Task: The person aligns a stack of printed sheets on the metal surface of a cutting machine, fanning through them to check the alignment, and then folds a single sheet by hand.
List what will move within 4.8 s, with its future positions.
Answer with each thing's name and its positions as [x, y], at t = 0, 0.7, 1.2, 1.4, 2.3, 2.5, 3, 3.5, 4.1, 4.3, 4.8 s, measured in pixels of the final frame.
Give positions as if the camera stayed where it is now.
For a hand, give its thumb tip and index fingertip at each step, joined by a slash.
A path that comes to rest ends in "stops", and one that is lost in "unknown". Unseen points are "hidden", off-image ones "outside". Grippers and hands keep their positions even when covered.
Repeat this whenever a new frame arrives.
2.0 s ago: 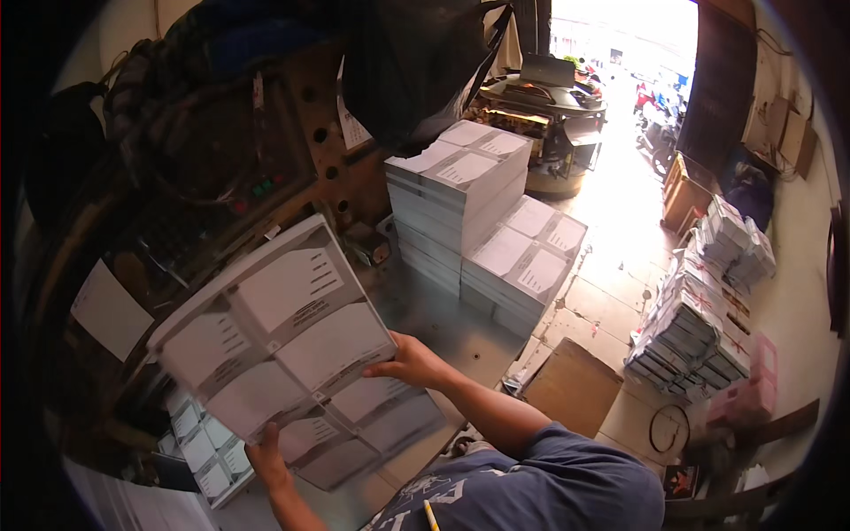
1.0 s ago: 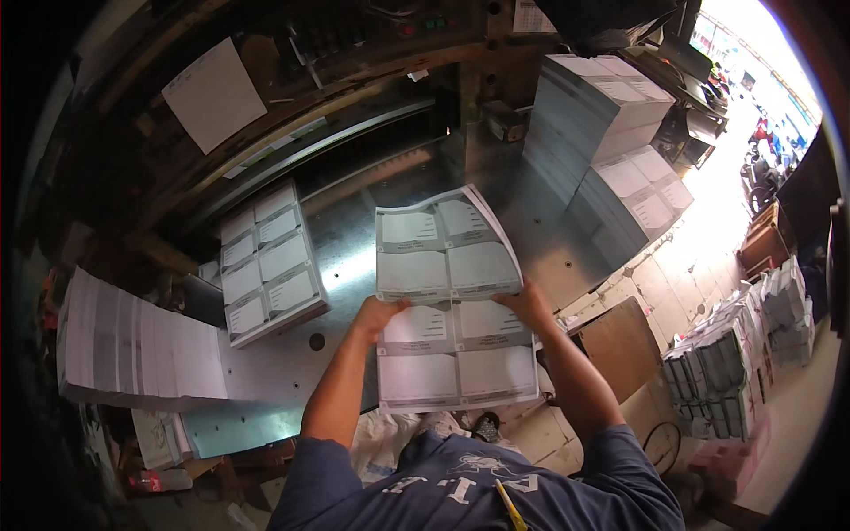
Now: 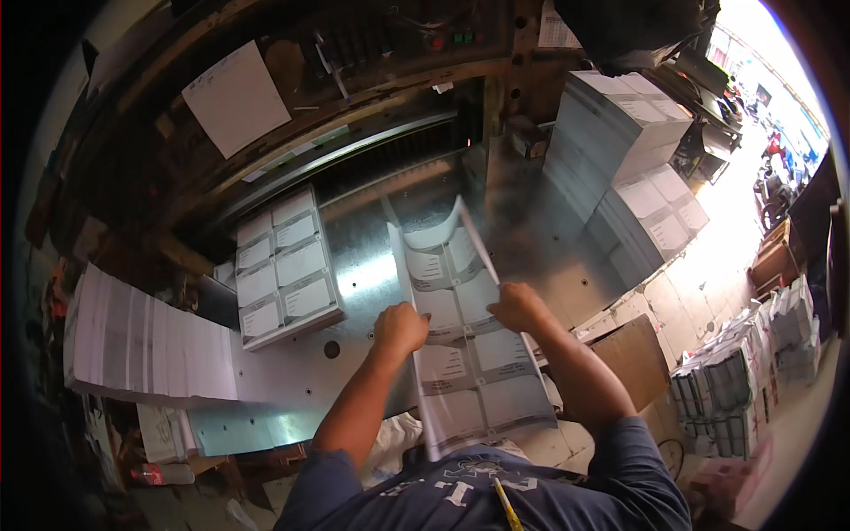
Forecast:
stack of printed sheets: [465, 332] [446, 291] [447, 278] [441, 274] [439, 254] [432, 259] [437, 262] [434, 263] [433, 263] [441, 266] [466, 280]
left hand: [428, 317]/[411, 321] [361, 332]/[351, 301] [374, 301]/[363, 272] [380, 303]/[365, 273] [380, 288]/[361, 264] [381, 298]/[363, 278] [380, 299]/[366, 279] [376, 303]/[359, 277] [376, 297]/[362, 278] [384, 301]/[367, 281] [410, 281]/[404, 269]
right hand: [489, 311]/[501, 302] [536, 310]/[532, 291] [519, 274]/[525, 240] [512, 277]/[518, 245] [507, 266]/[513, 244] [501, 276]/[508, 247] [569, 167]/[565, 128] [544, 225]/[569, 157] [499, 277]/[510, 249] [503, 280]/[509, 255] [521, 314]/[526, 296]

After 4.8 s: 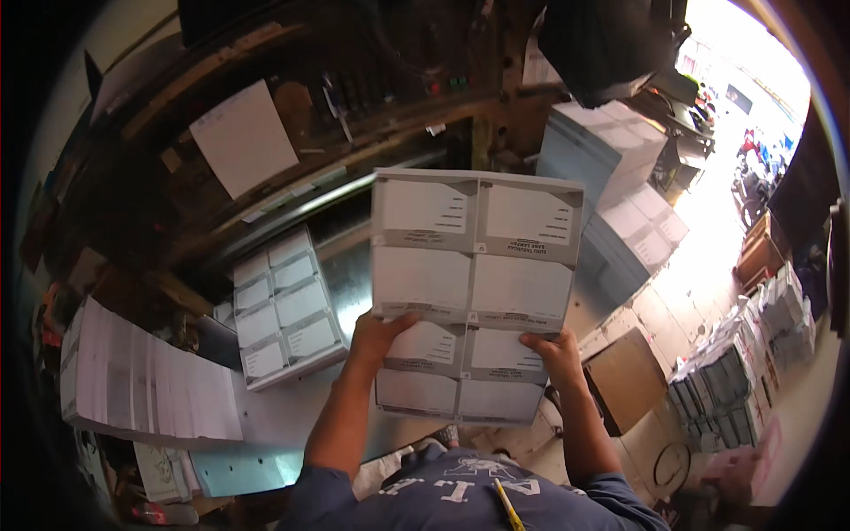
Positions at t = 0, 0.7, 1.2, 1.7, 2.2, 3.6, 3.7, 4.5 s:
stack of printed sheets: [469, 313] [496, 345] [489, 340] [488, 340] [496, 340] [455, 346] [453, 348] [433, 382]
left hand: [416, 317]/[409, 306] outside outside [415, 482]/[393, 467] [479, 415]/[481, 410] [452, 432]/[457, 425] [448, 435]/[452, 428] [404, 466]/[397, 450]
right hand: [522, 339]/[525, 323] [538, 358]/[534, 353] [528, 351]/[525, 347] [524, 352]/[524, 346] [514, 364]/[524, 360] [492, 429]/[495, 412] [493, 440]/[492, 420] [497, 345]/[487, 328]

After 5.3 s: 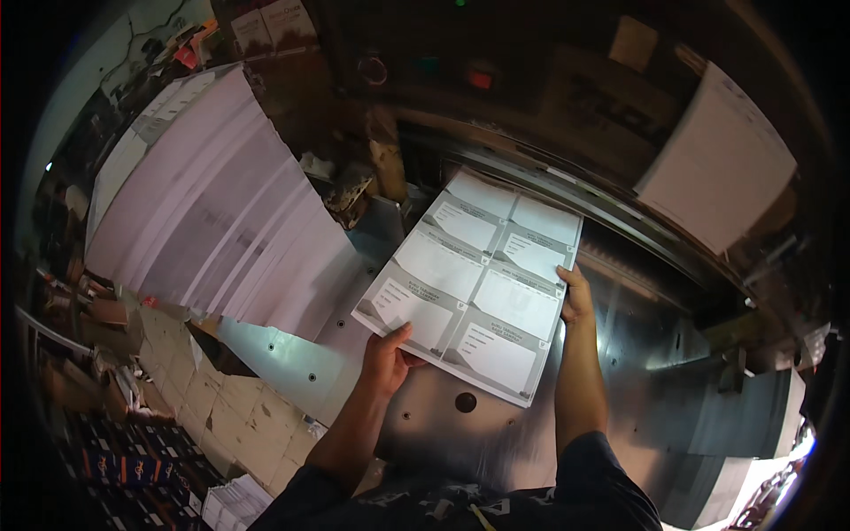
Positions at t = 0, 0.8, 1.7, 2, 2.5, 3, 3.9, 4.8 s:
stack of printed sheets: [483, 267] [481, 263] [481, 260] [484, 267] [480, 259] [480, 252] [479, 248] [484, 254]
left hand: [407, 327]/[409, 310] [396, 299]/[395, 295] [444, 323]/[405, 333] [454, 319]/[411, 330] [423, 322]/[407, 316] [388, 312]/[395, 312] [405, 309]/[412, 306] [414, 332]/[444, 324]
right hand: [557, 270]/[553, 254] [546, 233]/[539, 237] [549, 221]/[546, 231] [551, 218]/[555, 233] [569, 218]/[552, 221] [487, 380]/[511, 358] [524, 257]/[532, 271] [550, 231]/[535, 238]

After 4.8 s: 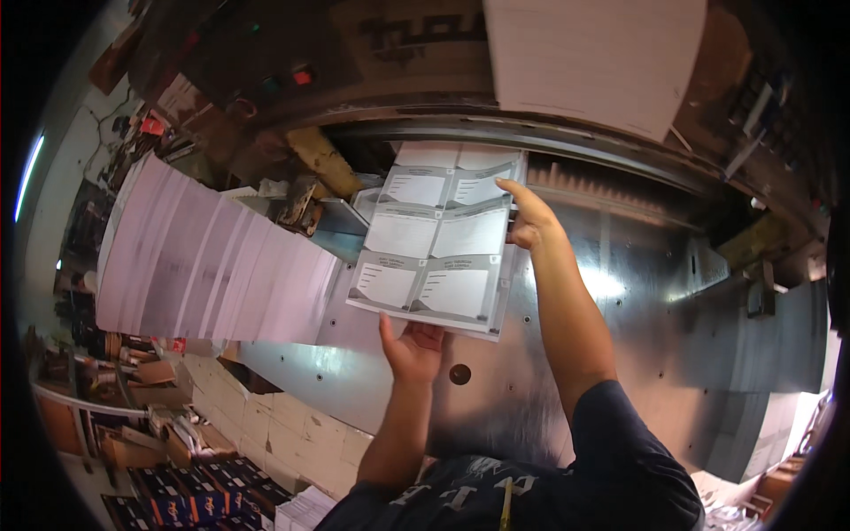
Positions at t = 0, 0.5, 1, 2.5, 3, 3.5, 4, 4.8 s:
left hand: [389, 314]/[420, 301] [395, 293]/[385, 288] [391, 289]/[380, 283] [392, 287]/[389, 288] [390, 288]/[386, 285] [365, 292]/[371, 287] [369, 293]/[385, 283] [378, 287]/[395, 291]
right hand: [502, 180]/[496, 191] [506, 186]/[501, 185] [512, 180]/[520, 176] [539, 151]/[526, 148] [547, 168]/[541, 156] [554, 220]/[541, 210] [511, 272]/[524, 254] [477, 336]/[501, 311]

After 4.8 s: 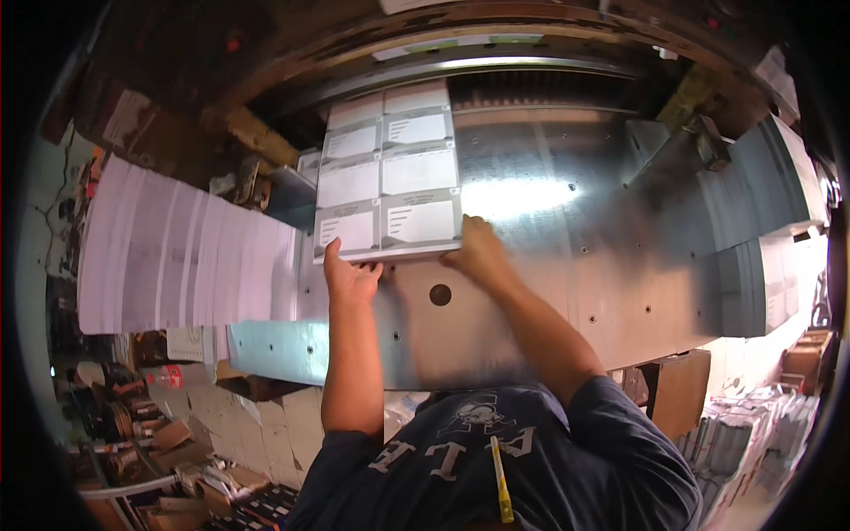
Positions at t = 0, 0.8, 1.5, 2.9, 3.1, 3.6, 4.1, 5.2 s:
left hand: [336, 238]/[355, 243] [448, 262]/[462, 234] [451, 256]/[461, 231] [447, 251]/[459, 228] [445, 250]/[458, 228] [440, 247]/[451, 227] [438, 249]/[441, 225] [399, 237]/[393, 204]
right hand: [445, 257]/[461, 227] [477, 247]/[470, 236] [476, 260]/[469, 251] [462, 236]/[449, 242] [460, 237]/[448, 243] [457, 235]/[448, 243] [444, 237]/[443, 238] [430, 177]/[438, 173]

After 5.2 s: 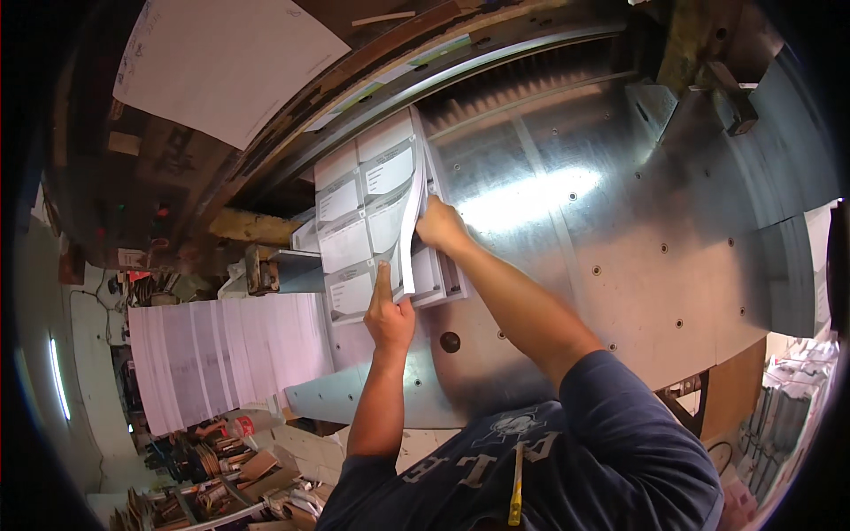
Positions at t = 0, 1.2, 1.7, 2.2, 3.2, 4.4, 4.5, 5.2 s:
stack of printed sheets: [369, 216] [398, 216] [439, 210] [424, 216] [438, 209] [652, 294] [670, 312] [653, 293]
left hand: [400, 293]/[384, 265] [399, 294]/[381, 266] [416, 293]/[402, 273] [445, 310]/[442, 275] [382, 251]/[375, 245] [441, 243]/[393, 222] [565, 237]/[532, 192] [570, 263]/[560, 243]
right hand: [420, 221]/[430, 210] [474, 205]/[471, 198] [545, 205]/[541, 197] [519, 214]/[516, 208] [497, 192]/[508, 180] [723, 298]/[718, 252] [740, 293]/[728, 243] [725, 275]/[737, 263]

